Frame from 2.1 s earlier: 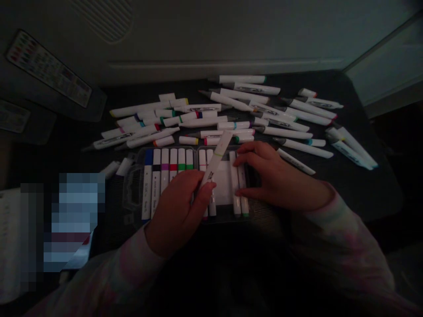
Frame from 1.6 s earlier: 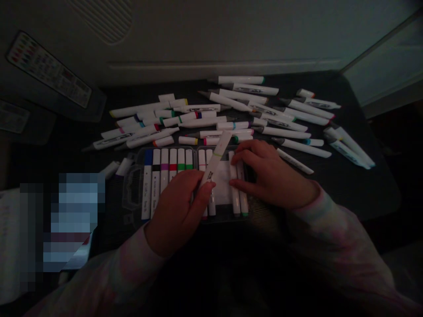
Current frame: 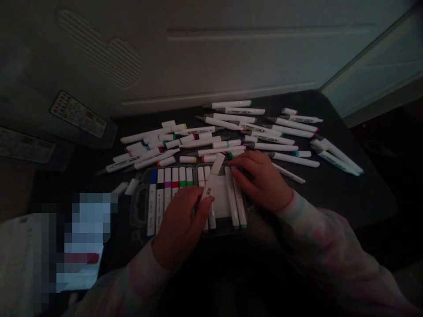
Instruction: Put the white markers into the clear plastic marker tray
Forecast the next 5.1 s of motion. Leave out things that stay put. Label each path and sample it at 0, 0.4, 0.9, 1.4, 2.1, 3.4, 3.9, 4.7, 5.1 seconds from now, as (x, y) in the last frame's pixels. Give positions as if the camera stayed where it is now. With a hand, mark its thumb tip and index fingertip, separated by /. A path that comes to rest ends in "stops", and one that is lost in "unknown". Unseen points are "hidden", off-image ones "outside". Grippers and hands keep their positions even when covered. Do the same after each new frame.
white marker with light green band: (211, 180) (215, 181) (222, 177) (226, 179) (228, 180) (226, 187) (221, 197) stops
left hand: (208, 199)/(211, 199) (210, 201)/(213, 198) (214, 206)/(214, 201) (218, 214)/(213, 206) (217, 213)/(214, 213) (201, 200)/(209, 194) (208, 205)/(214, 198) (209, 207)/(209, 184) (218, 220)/(225, 203)
right hand: (235, 173)/(228, 167) (231, 175)/(221, 156) (231, 151)/(232, 151) (239, 149)/(235, 145) (239, 148)/(241, 143) (229, 160)/(232, 154) (220, 171)/(221, 168) (218, 174)/(216, 168) (217, 177)/(213, 168)

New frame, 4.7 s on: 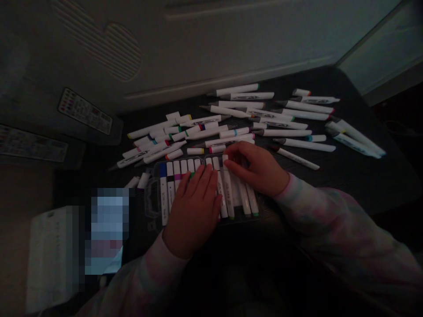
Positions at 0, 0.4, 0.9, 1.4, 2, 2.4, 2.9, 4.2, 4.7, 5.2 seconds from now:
left hand: (219, 196)/(218, 174) (230, 209)/(235, 193) (236, 214)/(235, 194) (236, 215)/(236, 196) (237, 216)/(236, 196) (240, 224)/(237, 196) (238, 223)/(237, 191) (244, 224)/(237, 190) (243, 223)/(236, 187) (244, 219)/(235, 188)

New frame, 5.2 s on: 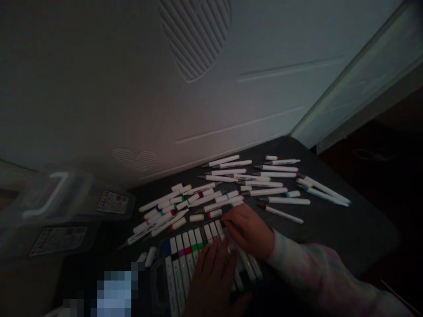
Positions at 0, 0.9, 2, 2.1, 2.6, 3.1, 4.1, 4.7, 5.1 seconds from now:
white marker with reddish-brown tip: (283, 214) (279, 211) (254, 201) (255, 204) (261, 201) (261, 202) (266, 202) (268, 201) (267, 198)
left hand: (251, 293)/(237, 253) (237, 280)/(236, 252) (251, 295)/(240, 256) (251, 297)/(240, 257) (253, 301)/(241, 257) (251, 301)/(240, 257) outside/(255, 277) outside/(252, 270) (242, 230)/(230, 206)
right hand: (228, 224)/(222, 224) (282, 219)/(277, 210) (241, 197)/(242, 204) (241, 199)/(241, 206) (245, 194)/(254, 205) (244, 195)/(255, 205) (251, 192)/(263, 206) (252, 190)/(263, 204) (252, 189)/(261, 202)

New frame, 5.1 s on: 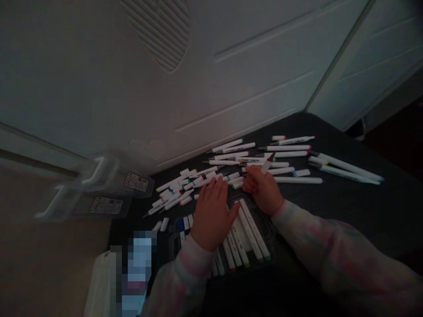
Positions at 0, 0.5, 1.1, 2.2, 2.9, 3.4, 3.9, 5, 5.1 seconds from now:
white marker with reddish-brown tip: (261, 174) (263, 173) (263, 173) (264, 174) (265, 172) (264, 174) (265, 174) (238, 203) (235, 202)
left hand: (238, 206)/(229, 185) (228, 202)/(219, 188) (216, 200)/(218, 193) (223, 180)/(222, 180) (223, 178)/(220, 179) (214, 245)/(212, 232) (225, 255)/(228, 247) (190, 198)/(192, 195) (189, 198)/(191, 195)
right hand: (245, 167)/(257, 179) (248, 164)/(259, 178) (249, 164)/(261, 179) (248, 164)/(259, 178) (249, 164)/(260, 178) (249, 164)/(260, 179) (250, 164)/(262, 178) (228, 203)/(218, 195) (227, 206)/(216, 196)

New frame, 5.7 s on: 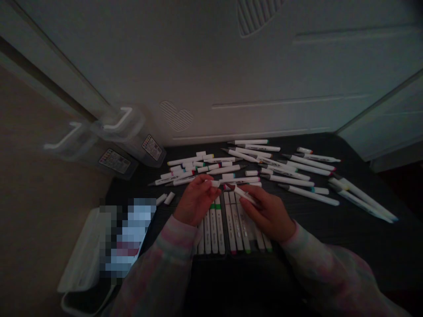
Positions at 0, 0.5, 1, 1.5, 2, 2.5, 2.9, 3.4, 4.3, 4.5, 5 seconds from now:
white marker with reddish-brown tip: (252, 201) (253, 203) (265, 199) (255, 201) (247, 201) (245, 202) (243, 200) (246, 201) (247, 204) (247, 204) (244, 208)
white marker cap: (215, 184) (207, 183) (226, 188) (233, 195) (208, 178) (210, 180) (218, 185) (220, 188) (222, 190) stops
left hand: (212, 181)/(211, 180) (204, 176)/(209, 178) (227, 193)/(222, 184) (234, 202)/(234, 191) (206, 177)/(205, 173) (211, 178)/(207, 174) (218, 185)/(213, 180) (215, 180)/(215, 183) (219, 187)/(219, 188) stops
right hand: (243, 201)/(236, 192) (246, 203)/(239, 196) (247, 196)/(244, 191) (240, 198)/(237, 198) (243, 203)/(232, 194) (240, 204)/(229, 196) (240, 203)/(230, 195) (240, 204)/(231, 197) (240, 205)/(232, 201) (240, 204)/(233, 201) (237, 209)/(228, 201)

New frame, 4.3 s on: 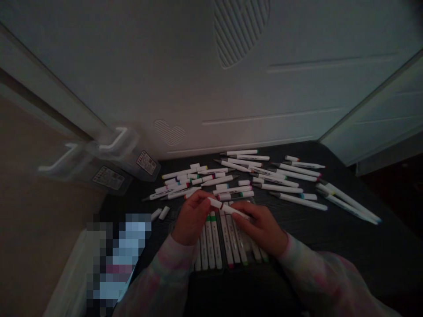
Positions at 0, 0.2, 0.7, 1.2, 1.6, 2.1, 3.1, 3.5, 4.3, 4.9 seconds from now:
white marker with reddish-brown tip: (241, 215) (240, 215) (238, 218) (246, 216) (263, 204) (272, 198) (271, 206) (269, 208) (258, 183) (256, 174)
white marker cap: (215, 203) (216, 203) (217, 205) (234, 198) (270, 187) (282, 189) (285, 189) (283, 189) (281, 160) (297, 151)
left hand: (212, 200)/(212, 201) (212, 200)/(213, 201) (213, 202)/(215, 202) (211, 203)/(219, 199) (222, 206)/(226, 207) (217, 205)/(217, 205) (246, 298)/(243, 237) (233, 281)/(241, 240) (237, 213)/(234, 199) (235, 191)/(232, 200)
right hand: (233, 216)/(226, 213) (233, 216)/(227, 213) (231, 220)/(222, 212) (240, 214)/(231, 208) (271, 196)/(254, 191) (300, 180)/(276, 205) (286, 177)/(283, 201) (284, 179)/(281, 202) (282, 147)/(273, 164) (303, 133)/(296, 151)

